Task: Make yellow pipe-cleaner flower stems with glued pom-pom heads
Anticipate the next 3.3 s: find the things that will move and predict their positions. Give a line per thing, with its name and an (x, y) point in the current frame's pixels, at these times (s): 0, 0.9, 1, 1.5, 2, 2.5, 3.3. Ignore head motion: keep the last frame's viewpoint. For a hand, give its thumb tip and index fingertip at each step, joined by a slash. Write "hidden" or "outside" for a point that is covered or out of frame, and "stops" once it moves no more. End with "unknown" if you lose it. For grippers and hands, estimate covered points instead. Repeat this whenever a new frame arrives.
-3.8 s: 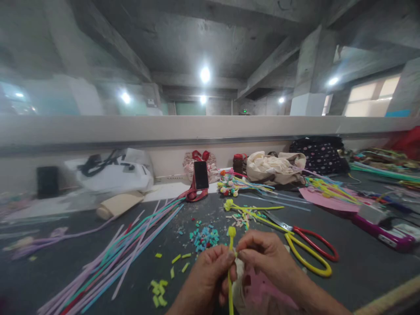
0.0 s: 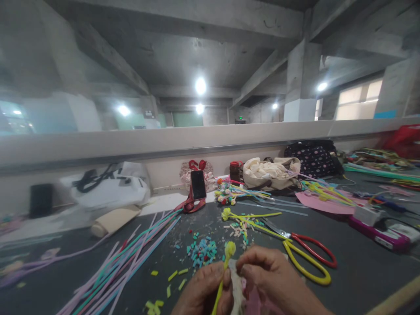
yellow pipe-cleaner stem with pom-pom head: (221, 283) (226, 275) (225, 277) (205, 290) outside outside outside
left hand: (235, 273)/(230, 300) (223, 259)/(225, 261) (224, 260)/(224, 265) (213, 254)/(212, 268) (161, 245)/(156, 254) (160, 244)/(158, 252) (181, 254)/(177, 264)
right hand: (240, 272)/(237, 275) (219, 286)/(222, 298) (217, 287)/(221, 304) (236, 263)/(236, 272) (214, 305)/outside (190, 268)/(190, 278) (198, 280)/(195, 276)

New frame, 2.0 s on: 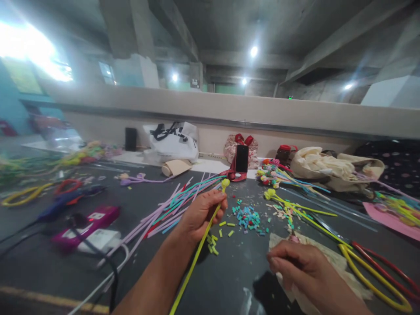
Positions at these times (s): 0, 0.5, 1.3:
yellow pipe-cleaner stem with pom-pom head: (201, 244) (202, 245) (218, 242)
left hand: (226, 196)/(222, 202) (225, 195)/(222, 200) (243, 210)/(237, 216)
right hand: (270, 261)/(271, 274) (238, 223)/(236, 230) (256, 236)/(250, 231)

